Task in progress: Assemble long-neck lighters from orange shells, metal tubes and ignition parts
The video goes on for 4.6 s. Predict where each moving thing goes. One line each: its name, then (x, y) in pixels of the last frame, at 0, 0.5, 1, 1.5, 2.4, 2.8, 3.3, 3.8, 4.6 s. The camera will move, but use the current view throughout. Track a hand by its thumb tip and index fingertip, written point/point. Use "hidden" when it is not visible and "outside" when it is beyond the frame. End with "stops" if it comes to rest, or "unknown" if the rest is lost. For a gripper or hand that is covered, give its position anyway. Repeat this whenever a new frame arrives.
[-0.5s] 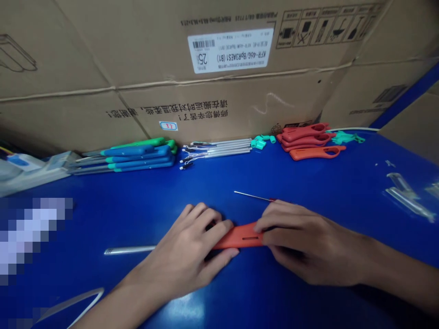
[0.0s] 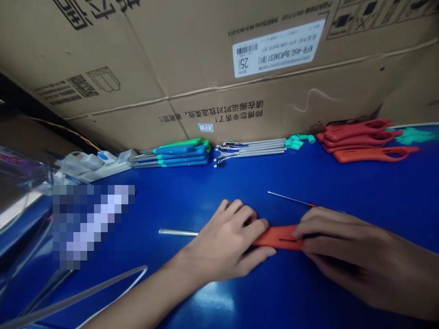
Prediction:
orange long-neck lighter: (264, 237) (260, 233) (261, 234) (261, 233) (268, 241) (268, 240) (270, 242) stops
left hand: (274, 252)/(266, 230) (269, 246)/(265, 227) (268, 245)/(267, 228) (267, 243)/(269, 226) (277, 252)/(276, 235) (276, 252)/(275, 235) (277, 254)/(277, 237) stops

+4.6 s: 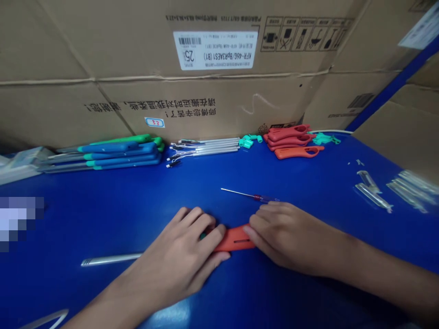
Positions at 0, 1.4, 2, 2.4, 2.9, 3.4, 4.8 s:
orange long-neck lighter: (219, 240) (209, 237) stops
small purple-handled screwdriver: (257, 198) (262, 202) (260, 209) (260, 208) (262, 208) (260, 210) (249, 216)
right hand: (251, 228)/(259, 237) (264, 206)/(260, 189) (265, 217)/(255, 191) (266, 216)/(256, 191) (268, 214)/(258, 189) (267, 215)/(254, 189) (250, 228)/(243, 191)

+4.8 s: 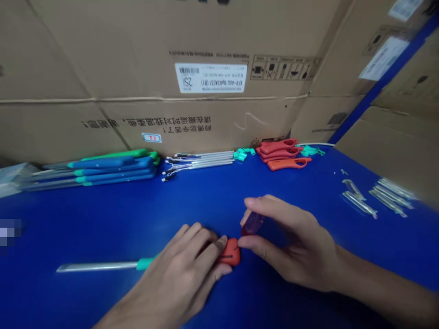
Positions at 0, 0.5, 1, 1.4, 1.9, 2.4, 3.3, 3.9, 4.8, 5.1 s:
right hand: (250, 241)/(242, 204) (250, 242)/(246, 207) (252, 247)/(244, 210) (251, 243)/(248, 205) (249, 249)/(246, 208) (244, 245)/(249, 192) (235, 251)/(245, 249) (238, 246)/(235, 252) (237, 246)/(237, 252) (230, 254)/(239, 248)

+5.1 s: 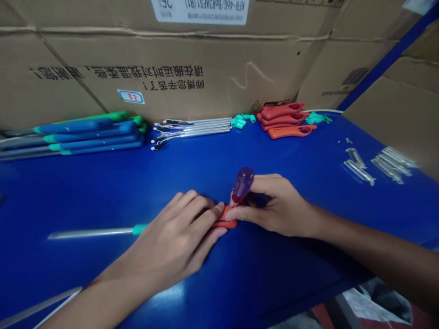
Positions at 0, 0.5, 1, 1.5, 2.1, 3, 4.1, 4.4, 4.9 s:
small purple-handled screwdriver: (238, 196) (247, 186) (241, 200) (237, 192) (241, 194) (250, 188) (239, 195) (236, 192) (242, 201)
right hand: (225, 218)/(235, 212) (235, 208)/(227, 215) (225, 218)/(237, 215) (234, 210)/(231, 216) (235, 213)/(224, 213) (233, 208)/(223, 206) (222, 218)/(235, 213) (234, 208)/(227, 214) (226, 217)/(242, 216)

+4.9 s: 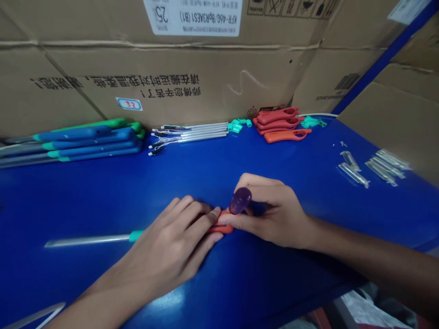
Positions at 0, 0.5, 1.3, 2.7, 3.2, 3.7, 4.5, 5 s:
orange long-neck lighter: (201, 226) (201, 226) (201, 226) (188, 226) (188, 226) (188, 226) (196, 224) (197, 222)
small purple-handled screwdriver: (236, 207) (228, 205) (233, 200) (245, 196) (239, 191) (236, 194) (234, 195) (246, 203)
right hand: (220, 223)/(236, 222) (227, 217)/(226, 220) (228, 215)/(226, 220) (227, 217)/(228, 224) (223, 206)/(224, 213) (220, 213)/(227, 219) (229, 207)/(228, 214) (223, 214)/(247, 216)

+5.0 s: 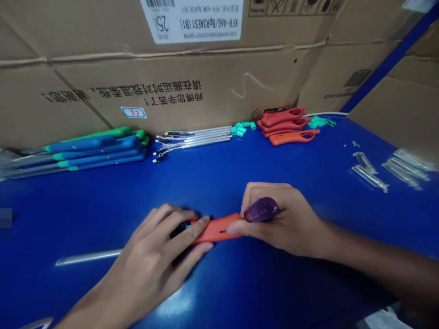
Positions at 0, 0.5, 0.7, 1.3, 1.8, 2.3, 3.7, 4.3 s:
small purple-handled screwdriver: (252, 214) (262, 213) (250, 213) (254, 204) (253, 208) (236, 194) (271, 202) (261, 184)
right hand: (228, 226)/(255, 228) (233, 229)/(241, 230) (245, 223)/(241, 231) (237, 217)/(248, 220) (238, 222)/(247, 226) (232, 222)/(251, 221) (255, 225)/(242, 208) (248, 201)/(264, 149)

